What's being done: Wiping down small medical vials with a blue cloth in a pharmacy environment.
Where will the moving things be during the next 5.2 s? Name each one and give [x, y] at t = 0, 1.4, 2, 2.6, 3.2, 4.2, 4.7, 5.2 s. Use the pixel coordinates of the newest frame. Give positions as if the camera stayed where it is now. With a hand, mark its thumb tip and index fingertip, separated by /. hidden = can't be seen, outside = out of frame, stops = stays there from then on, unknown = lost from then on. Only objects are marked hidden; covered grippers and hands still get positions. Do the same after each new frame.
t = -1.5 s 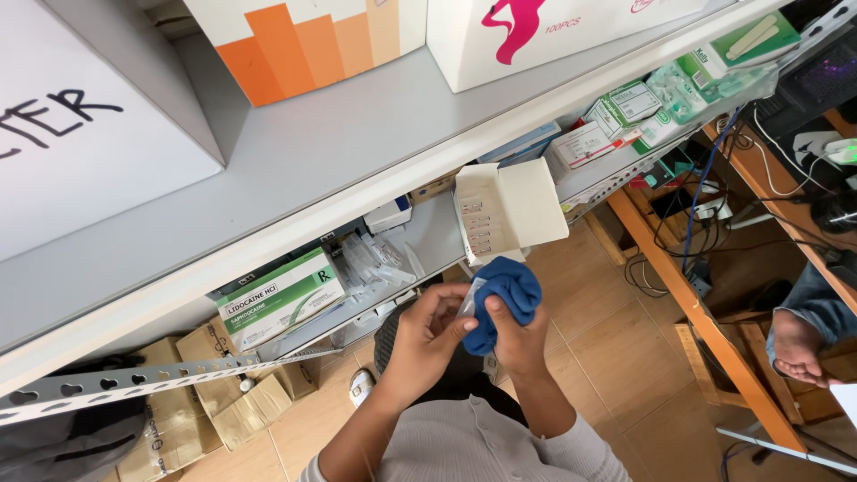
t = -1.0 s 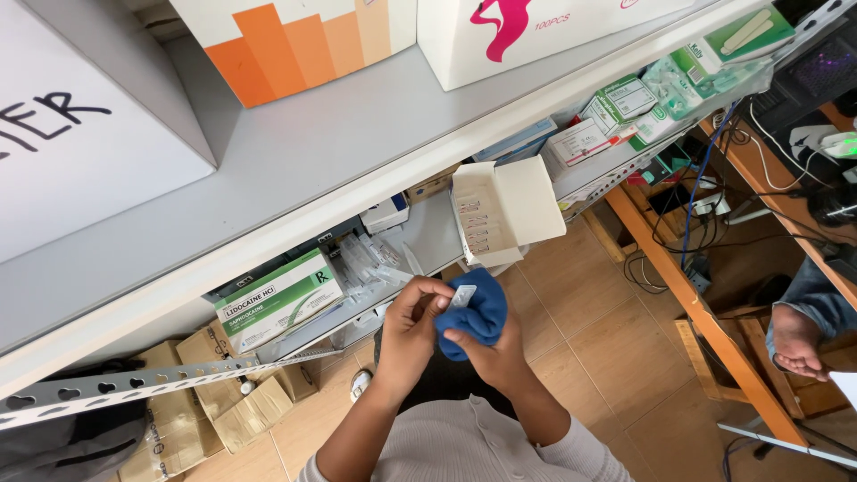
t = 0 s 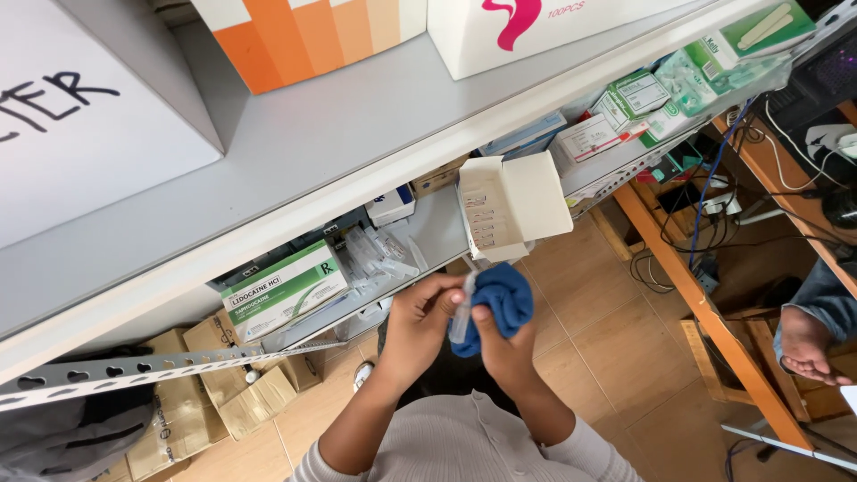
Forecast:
blue cloth: [498, 303] [489, 290] [477, 296] [558, 303] [564, 307] [478, 300] [483, 281] [490, 289]
small clear packaged vial: [463, 308] [486, 313] [485, 258] [484, 224] hidden hidden hidden hidden
small clear packaged vial: hidden hidden hidden hidden hidden hidden [449, 282] [454, 302]
left hand: [467, 294]/[473, 283] [479, 330]/[495, 312] [450, 320]/[457, 309] [487, 229]/[489, 217] [486, 234]/[490, 214] [393, 275]/[400, 259] [458, 292]/[457, 272] [460, 308]/[460, 290]
right hand: [475, 306]/[485, 286] [490, 280]/[478, 288] [458, 294]/[470, 276] [559, 284]/[558, 280] [555, 293]/[556, 290] [469, 301]/[477, 278] [476, 293]/[482, 267] [468, 294]/[479, 268]

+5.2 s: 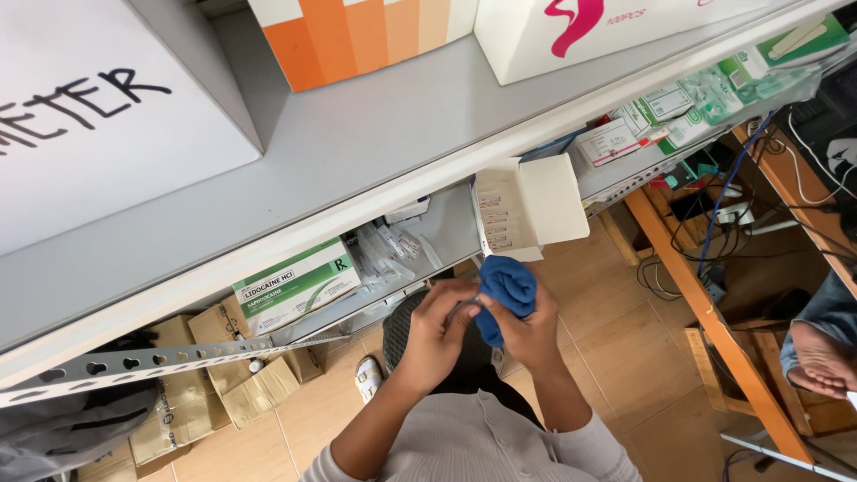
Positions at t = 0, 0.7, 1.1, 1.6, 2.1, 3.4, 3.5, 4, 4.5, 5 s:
blue cloth: [506, 291] [546, 307] [529, 295] [526, 295] [522, 295] [503, 305] [490, 317] [498, 304] [498, 318] [507, 322]
small clear packaged vial: [471, 303] [487, 310] [497, 317] [494, 320] [492, 323] [477, 279] [463, 275] [471, 283] [451, 285] [441, 278]
left hand: [476, 308]/[477, 290] [481, 323]/[486, 307] [498, 330]/[497, 310] [491, 323]/[494, 310] [490, 320]/[494, 308] [478, 307]/[483, 270] [464, 293]/[467, 258] [471, 301]/[477, 279] [441, 283]/[457, 274] [444, 279]/[451, 273]
right hand: [483, 295]/[495, 269] [537, 305]/[549, 276] [514, 306]/[523, 269] [504, 305]/[527, 273] [500, 307]/[526, 271] [482, 316]/[504, 286] [472, 329]/[487, 297] [472, 311]/[495, 283] [469, 323]/[486, 292] [489, 328]/[504, 292]

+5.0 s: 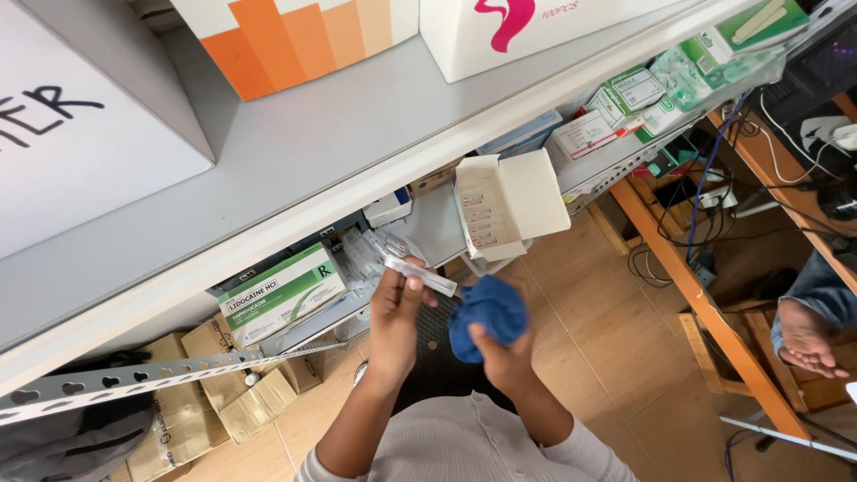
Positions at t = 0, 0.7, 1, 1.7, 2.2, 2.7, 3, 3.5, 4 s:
blue cloth: [489, 315] [480, 295] [480, 300] [525, 282] [573, 263] [561, 280] [547, 275] [500, 288] [510, 267]
small clear packaged vial: [422, 276] [459, 311] [464, 277] [500, 296] [492, 235] hidden hidden hidden hidden
left hand: [424, 276]/[432, 270] [461, 296]/[470, 278] [466, 308]/[469, 276] [488, 299]/[504, 288] [493, 249]/[504, 229] [476, 202]/[478, 193] [466, 197]/[473, 185] [409, 250]/[418, 233] [438, 246]/[451, 233]
right hand: [471, 322]/[485, 286] [463, 302]/[480, 273] [463, 306]/[477, 280] [514, 280]/[523, 265] [566, 253]/[576, 239] [544, 276]/[553, 267] [534, 272]/[541, 263] [486, 285]/[493, 275] [500, 266]/[512, 245]

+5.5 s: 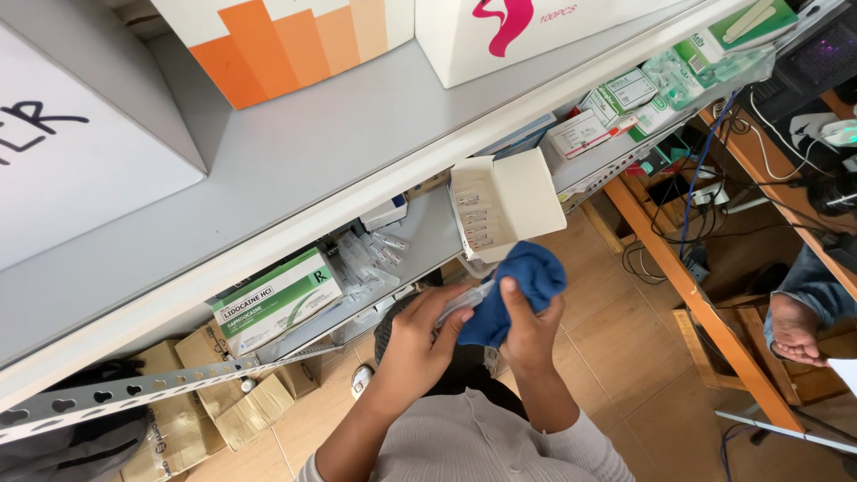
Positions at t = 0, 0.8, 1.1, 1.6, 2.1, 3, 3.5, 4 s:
blue cloth: [520, 288] [503, 296] [516, 289] [495, 292] [481, 293] [476, 306] [474, 316] [481, 301]
small clear packaged vial: [465, 301] [463, 307] [465, 310] [445, 300] [453, 283] [443, 295] [450, 298] [442, 283]
left hand: [467, 312]/[465, 288] [452, 297]/[460, 323] [449, 300]/[473, 328] [433, 302]/[460, 306] [462, 312]/[453, 286] [443, 292]/[449, 275] [447, 297]/[457, 286] [451, 291]/[455, 275]
right hand: [508, 281]/[513, 267] [476, 304]/[485, 278] [507, 293]/[505, 261] [491, 312]/[493, 267] [464, 300]/[473, 272] [467, 300]/[471, 276] [458, 310]/[464, 279] [451, 312]/[474, 276]

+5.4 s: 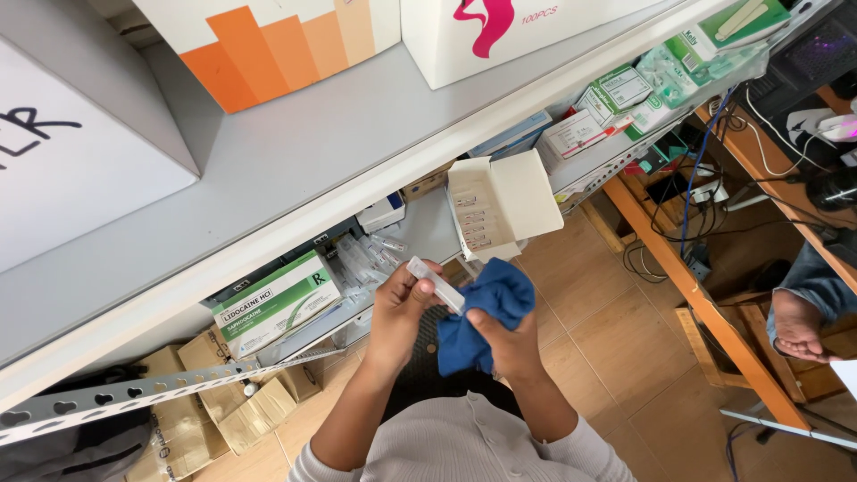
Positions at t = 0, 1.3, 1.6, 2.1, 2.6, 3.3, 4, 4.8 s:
blue cloth: [490, 309] [462, 289] [468, 319] [516, 296] [547, 302] [499, 283] [489, 271] [503, 283]
small clear packaged vial: [437, 285] [429, 274] [441, 285] [457, 226] hidden hidden hidden hidden
small clear packaged vial: hidden hidden hidden hidden hidden hidden [423, 227] [459, 300]
left hand: [431, 280]/[440, 270] [441, 282]/[437, 271] [447, 292]/[452, 281] [459, 232]/[464, 213] [462, 194]/[463, 186] [402, 242]/[407, 227] [422, 231]/[414, 221] [441, 318]/[425, 317]
right hand: [471, 311]/[483, 275] [440, 298]/[454, 269] [463, 301]/[454, 286] [502, 282]/[507, 278] [536, 288]/[541, 282] [489, 291]/[503, 261] [481, 271]/[492, 253] [506, 273]/[494, 254]

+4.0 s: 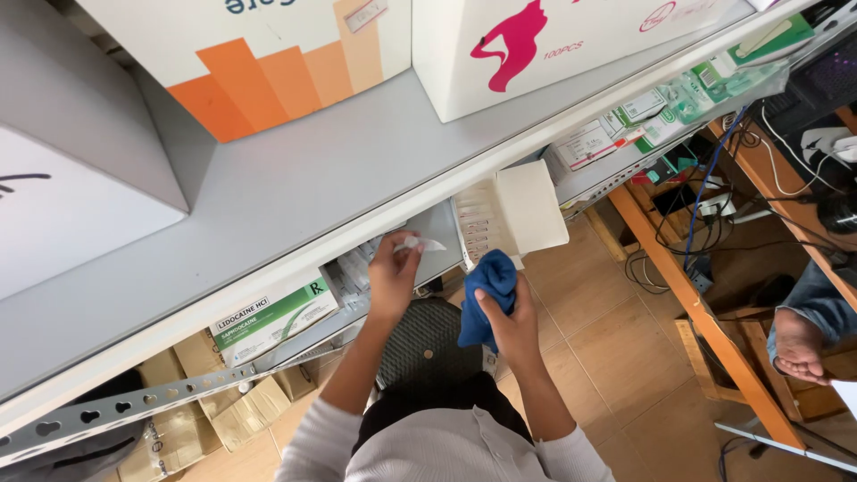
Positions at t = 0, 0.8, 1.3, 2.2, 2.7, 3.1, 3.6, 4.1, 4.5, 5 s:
blue cloth: [487, 292] [501, 315] [509, 307] [506, 315] [483, 326] [476, 327] [468, 334] [459, 328] [466, 370] [472, 356]
small clear packaged vial: [422, 244] [455, 334] [449, 333] [466, 336] [458, 324] [455, 327] [435, 326] [429, 325] [436, 338] [433, 323]
left hand: [420, 248]/[412, 236] [436, 352]/[418, 352] [441, 354]/[419, 356] [463, 359]/[445, 345] [438, 342]/[433, 333] [439, 340]/[439, 332] [440, 337]/[439, 333] [422, 317]/[429, 311] [425, 309]/[438, 311] [435, 323]/[440, 305]
right hand: [480, 293]/[492, 273] [504, 306]/[493, 283] [521, 306]/[512, 277] [484, 332]/[483, 294] [452, 348]/[459, 310] [464, 347]/[467, 304] [439, 346]/[457, 314] [438, 339]/[451, 303] [460, 349]/[432, 337] [458, 341]/[445, 317]

